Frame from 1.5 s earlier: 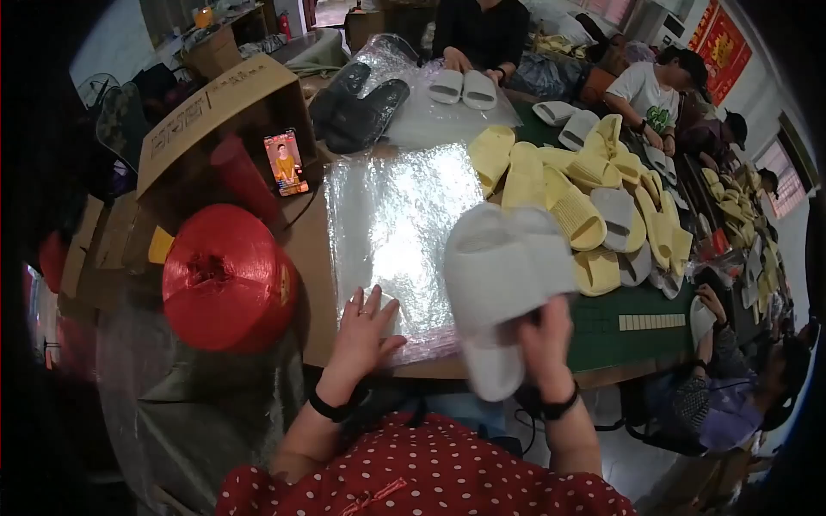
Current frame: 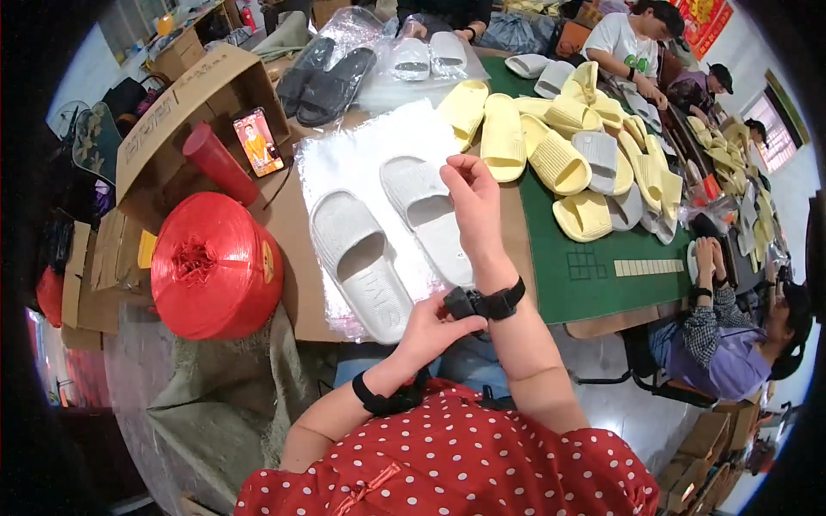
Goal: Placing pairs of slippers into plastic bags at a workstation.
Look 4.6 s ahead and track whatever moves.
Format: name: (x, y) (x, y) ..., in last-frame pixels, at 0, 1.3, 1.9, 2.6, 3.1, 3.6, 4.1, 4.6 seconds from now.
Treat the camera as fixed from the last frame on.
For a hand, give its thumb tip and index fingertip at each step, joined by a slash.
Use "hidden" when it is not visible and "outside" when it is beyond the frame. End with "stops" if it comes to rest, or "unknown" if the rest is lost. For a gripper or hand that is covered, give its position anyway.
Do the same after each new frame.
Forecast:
pair of light gray slippers: (398, 243) (398, 243) (396, 239) (524, 232) (477, 290) (490, 290) (527, 280) (476, 305)
left hand: (481, 323)/(473, 298) (481, 313)/(478, 299) (364, 289)/(337, 260) (404, 284)/(396, 244) (396, 249)/(399, 234) (402, 263)/(398, 239) (403, 276)/(398, 253) (402, 258)/(409, 241)
right hand: (441, 170)/(446, 163) (447, 175)/(449, 170) (390, 237)/(408, 227) (550, 244)/(548, 247) (512, 301)/(508, 276) (509, 302)/(519, 302) (555, 300)/(558, 279) (489, 322)/(495, 311)

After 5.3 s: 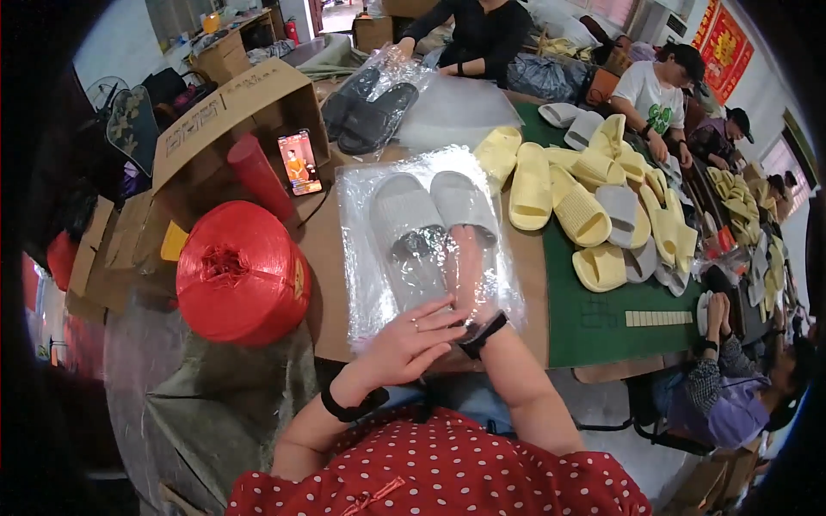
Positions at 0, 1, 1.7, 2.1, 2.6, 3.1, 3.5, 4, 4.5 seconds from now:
pair of light gray slippers: (436, 239) (433, 253) (437, 246) (438, 254) (285, 234) (151, 410) (238, 392) hidden hidden
clear plastic bag: (430, 248) (430, 251) (441, 251) (448, 258) (302, 231) (157, 395) (234, 385) hidden hidden
pair of light gray slippers: (705, 312) (705, 312) (705, 312) (705, 312) (705, 312) (705, 312) (705, 312) (705, 312) (642, 330)
left hand: (444, 348)/(463, 333) (404, 306)/(382, 289) (414, 308)/(407, 282) (397, 320)/(403, 301) (315, 347)/(323, 320) (192, 415)/(180, 412) (244, 407)/(222, 418) (418, 338)/(415, 302) (417, 341)/(410, 306)
right hand: (438, 247)/(450, 239) (458, 316)/(464, 293) (443, 338)/(435, 319) (451, 331)/(446, 320) (460, 310)/(466, 290) (475, 312)/(480, 289) (468, 317)/(472, 293) (503, 311)/(516, 287) (642, 346)/(658, 338)

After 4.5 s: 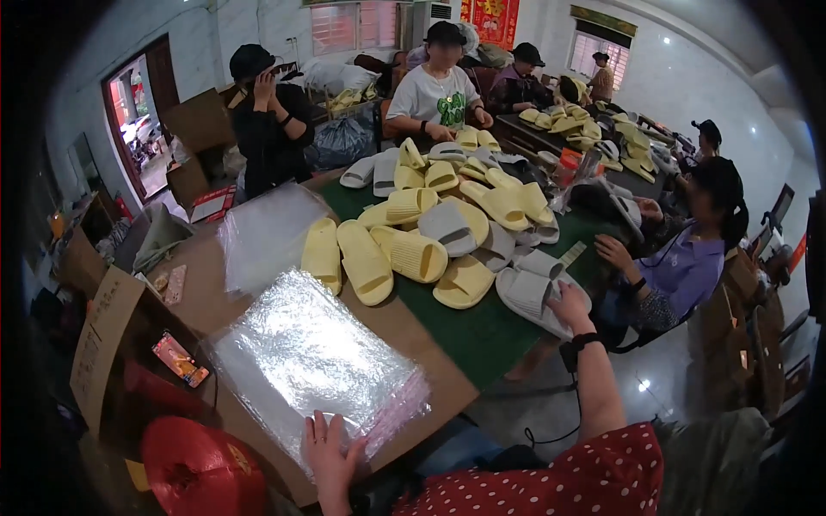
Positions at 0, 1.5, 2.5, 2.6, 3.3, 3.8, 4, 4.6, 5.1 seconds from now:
pair of light gray slippers: (542, 292) (307, 402) (385, 349) (382, 349) (334, 382) (478, 348) (644, 264) (299, 427) (305, 427)
right hand: (553, 302)/(562, 284) (336, 388)/(340, 370) (421, 330)/(410, 330) (421, 329)/(410, 329) (409, 358)/(399, 344) (586, 359)/(587, 344) (632, 298)/(632, 287) (384, 333)/(378, 321) (385, 391)/(385, 384)

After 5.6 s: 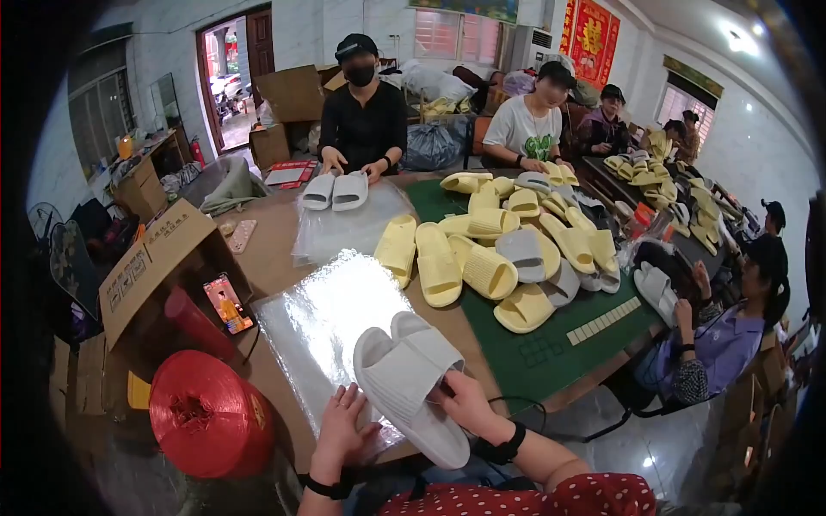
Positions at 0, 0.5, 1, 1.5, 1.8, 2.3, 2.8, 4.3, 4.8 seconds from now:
pair of light gray slippers: (410, 383) (621, 340) (682, 336) (445, 389) (413, 417) (588, 346) (671, 163) (416, 433) (422, 440)
left hand: (377, 426)/(365, 396) (379, 428)/(367, 398) (379, 425)/(367, 396) (369, 417)/(365, 396) (370, 410)/(359, 386) (375, 419)/(369, 395) (378, 415)/(371, 391) (357, 390)/(357, 382) (346, 380)/(348, 369)
right hand: (431, 390)/(437, 382) (517, 374)/(517, 356) (538, 368)/(535, 354) (462, 392)/(460, 382) (433, 420)/(436, 412) (534, 357)/(529, 344) (523, 262)/(508, 252) (434, 446)/(433, 432) (448, 454)/(444, 439)

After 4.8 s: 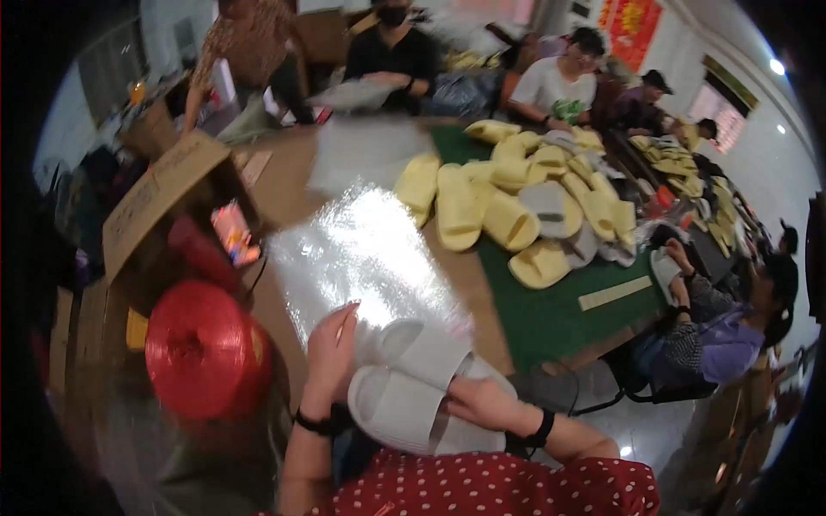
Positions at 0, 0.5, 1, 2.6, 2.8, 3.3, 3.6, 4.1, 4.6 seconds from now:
pair of light gray slippers: (423, 390) (443, 371) (415, 326) (375, 288) (378, 289) (380, 289) (376, 291) (381, 288) (373, 282)
clear plastic bag: (365, 284) (362, 291) (385, 301) (372, 297) (374, 298) (375, 298) (375, 299) (381, 292) (379, 292)
left hand: (351, 318)/(355, 307) (377, 349)/(380, 331) (416, 370)/(425, 349) (319, 360)/(299, 336) (334, 345)/(313, 333) (339, 347)/(309, 332) (340, 346)/(311, 328) (373, 340)/(368, 338) (363, 347)/(362, 326)
right hand: (448, 407)/(445, 390) (446, 383)/(456, 375) (422, 339)/(426, 332) (421, 351)/(417, 333) (430, 347)/(436, 323) (596, 253)/(616, 235) (425, 341)/(431, 309) (415, 361)/(417, 321) (440, 337)/(442, 309)

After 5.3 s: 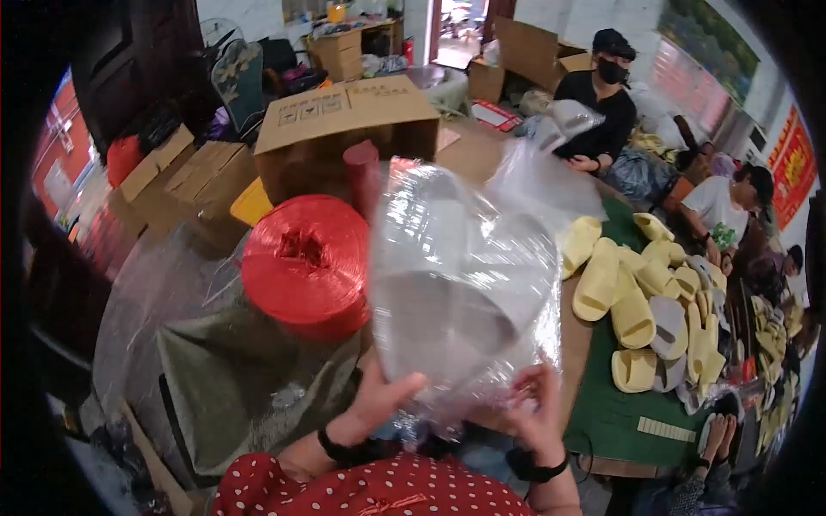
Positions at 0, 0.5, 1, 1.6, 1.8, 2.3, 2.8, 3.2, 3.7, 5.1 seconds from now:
pair of light gray slippers: (458, 284) (216, 365) hidden hidden hidden hidden hidden hidden hidden hidden
clear plastic bag: (461, 297) (227, 367) hidden hidden hidden hidden hidden hidden hidden hidden
yellow ribbed slipper: (630, 307) (630, 307) (630, 307) (651, 310) (688, 284) (587, 315) (526, 333) (529, 332) (567, 315) (500, 300)
yellow ribbed slipper: (641, 268) (641, 268) (641, 268) (641, 268) (643, 301) (468, 309) (469, 325) (470, 321) (507, 310) (447, 304)
left hand: (413, 381)/(409, 348) (244, 386)/(238, 379) (267, 347)/(243, 333) (460, 383)/(467, 352) (462, 384)/(467, 352) (472, 381)/(476, 352) (471, 384)/(464, 341) (456, 385)/(464, 352) stops
right hand: (516, 399)/(543, 367) (699, 448)/(724, 439) (696, 380)/(712, 371) (650, 311)/(663, 304) (699, 309)/(712, 296) (618, 285)/(613, 278) (519, 314)/(533, 313) (492, 321)/(515, 322) (536, 312)/(549, 316) (475, 299)/(481, 302)

